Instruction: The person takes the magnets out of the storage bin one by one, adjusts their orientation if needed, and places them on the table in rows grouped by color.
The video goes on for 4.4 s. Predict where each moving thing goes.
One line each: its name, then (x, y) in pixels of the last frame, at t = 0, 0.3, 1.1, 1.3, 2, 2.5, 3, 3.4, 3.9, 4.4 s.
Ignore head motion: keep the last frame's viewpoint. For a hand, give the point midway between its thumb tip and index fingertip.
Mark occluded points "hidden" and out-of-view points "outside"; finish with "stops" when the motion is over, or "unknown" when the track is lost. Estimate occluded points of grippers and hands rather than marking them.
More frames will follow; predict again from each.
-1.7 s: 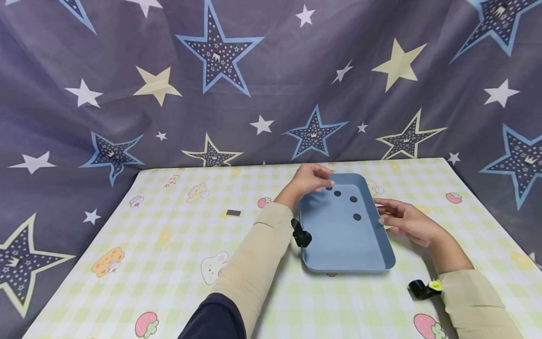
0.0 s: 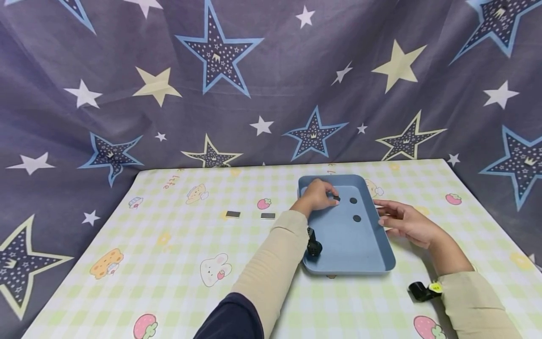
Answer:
round black magnet: (337, 198) (337, 198) (338, 193) (339, 191) (338, 186) (331, 185) (316, 188) (306, 191) (295, 196) (292, 204)
left hand: (331, 199) (331, 199) (332, 193) (332, 191) (331, 187) (324, 186) (310, 189) (299, 191) (290, 196) (286, 206)

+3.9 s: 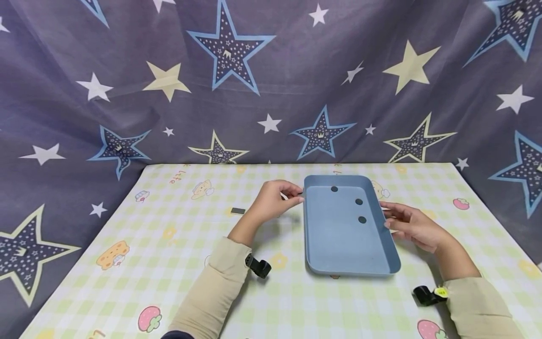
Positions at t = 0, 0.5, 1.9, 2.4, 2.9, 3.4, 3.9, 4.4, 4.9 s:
round black magnet: (302, 195) (298, 203) (290, 235) stops
left hand: (296, 195) (292, 205) (284, 236) (283, 239) (284, 231) (287, 221) (299, 215) (311, 212) (325, 210)

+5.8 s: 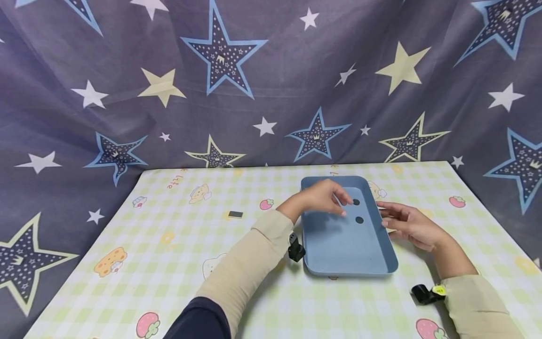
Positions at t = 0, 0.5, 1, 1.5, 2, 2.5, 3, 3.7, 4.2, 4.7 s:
round black magnet: (359, 219) (359, 219) (359, 219) (360, 220) (359, 220) (358, 215) (358, 209) (350, 199) (342, 198) (332, 200)
left hand: (340, 209) (349, 211) (352, 215) (353, 219) (352, 219) (350, 217) (350, 211) (343, 202) (335, 199) (325, 200)

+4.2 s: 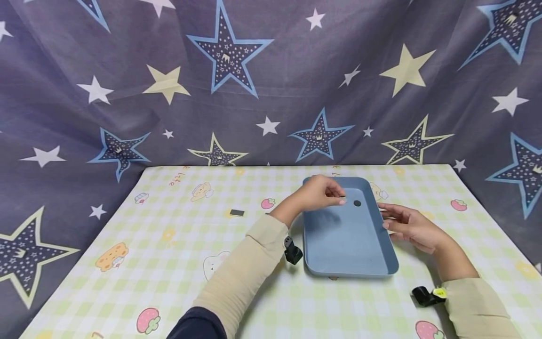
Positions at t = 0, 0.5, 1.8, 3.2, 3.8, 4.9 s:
round black magnet: (344, 199) (334, 200) (305, 207) (283, 216) (278, 221) (269, 237)
left hand: (337, 200) (327, 200) (299, 208) (277, 217) (272, 222) (262, 238)

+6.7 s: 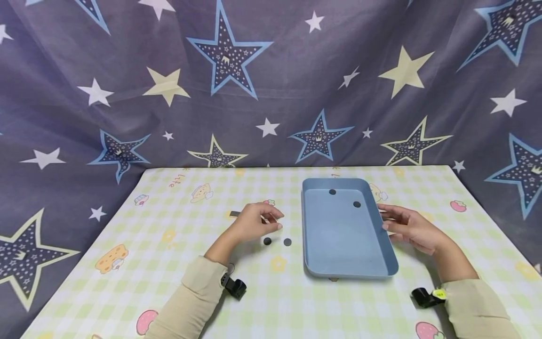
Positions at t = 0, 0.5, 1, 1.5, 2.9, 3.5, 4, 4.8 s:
left hand: (275, 221) (285, 218) (297, 214) (308, 208) (330, 193) (338, 191) (342, 189) (349, 198)

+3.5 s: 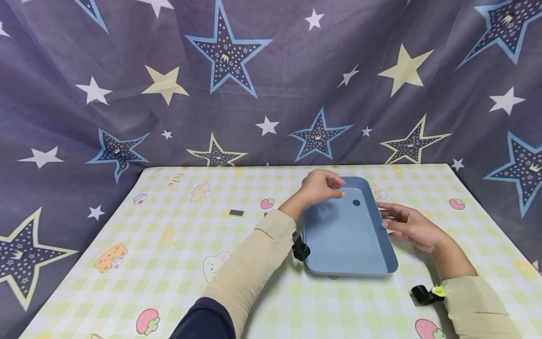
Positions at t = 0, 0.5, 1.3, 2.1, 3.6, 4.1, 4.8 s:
round black magnet: (356, 202) (356, 202) (356, 202) (356, 205) (352, 202) (348, 201) (341, 199)
left hand: (337, 190) (341, 187) (348, 196) (350, 206) (344, 201) (341, 201) (334, 199)

